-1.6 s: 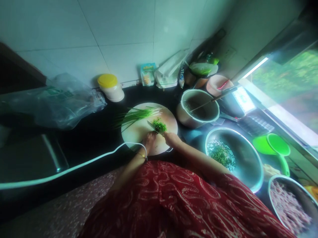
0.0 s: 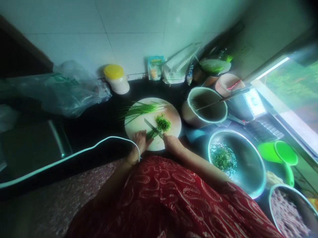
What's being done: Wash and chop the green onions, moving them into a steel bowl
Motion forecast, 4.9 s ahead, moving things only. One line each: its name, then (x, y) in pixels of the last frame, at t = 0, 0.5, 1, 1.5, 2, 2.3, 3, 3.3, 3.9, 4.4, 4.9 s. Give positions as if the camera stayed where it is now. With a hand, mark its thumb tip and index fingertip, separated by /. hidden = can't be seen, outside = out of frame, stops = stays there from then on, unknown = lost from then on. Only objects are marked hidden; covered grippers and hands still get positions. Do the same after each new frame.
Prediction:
kitchen knife: (154, 129) (144, 141) (142, 136) (144, 132) (158, 131) (165, 131) (156, 127) (155, 127) (158, 124) (154, 127) (154, 128)
left hand: (152, 138)/(147, 131) (140, 146)/(141, 146) (138, 144)/(139, 142) (137, 139)/(139, 139) (158, 130)/(157, 127) (154, 133)/(155, 129) (154, 133)/(154, 132) (154, 134)/(155, 133) (154, 132)/(155, 131) (156, 135)/(156, 133) unknown
right hand: (165, 140)/(163, 138) (155, 151)/(153, 147) (154, 143)/(152, 142) (156, 142)/(153, 141) unknown

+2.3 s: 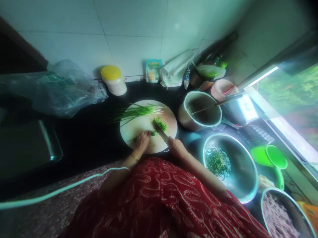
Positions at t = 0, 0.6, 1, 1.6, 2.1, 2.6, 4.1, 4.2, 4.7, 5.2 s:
kitchen knife: (161, 134) (152, 130) (151, 130) (154, 127) (150, 129) stops
right hand: (169, 142)/(168, 142) (162, 140)/(159, 138) (161, 140)/(159, 138) (162, 138)/(160, 136) (158, 138)/(157, 136) (158, 141)/(156, 138) (159, 142)/(156, 139) (157, 141)/(154, 138) stops

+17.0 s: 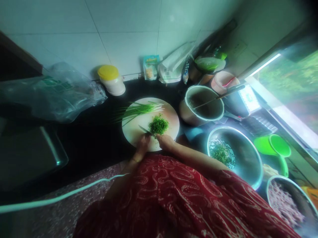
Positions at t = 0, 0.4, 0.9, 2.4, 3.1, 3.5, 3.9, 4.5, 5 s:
kitchen knife: (148, 132) (148, 132) (147, 132) (146, 135) (145, 135) (145, 135) (146, 135) (143, 138) (144, 137)
left hand: (150, 137)/(150, 137) (149, 138)/(150, 138) (149, 139)/(149, 137) (145, 139)/(146, 139) (145, 139)/(146, 139) (145, 140)/(146, 142) (144, 140)/(145, 141) (143, 141)/(145, 142) (141, 142)/(144, 142)

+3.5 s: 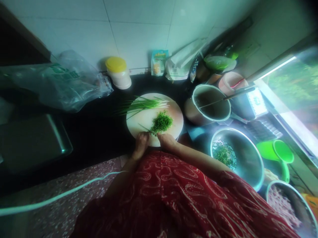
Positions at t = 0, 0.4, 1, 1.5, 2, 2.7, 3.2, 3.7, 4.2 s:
small bunch of green onions: (148, 134) (147, 134) (146, 134) (146, 134) (146, 134) (145, 134) (144, 135) (143, 136) (141, 136)
left hand: (148, 135)/(149, 137) (147, 135)/(148, 136) (146, 135)/(148, 137) (144, 136)/(146, 137) (146, 135)/(147, 136) (145, 135)/(147, 135) (143, 136)/(146, 136) (142, 137)/(145, 137) (138, 136)/(140, 136)

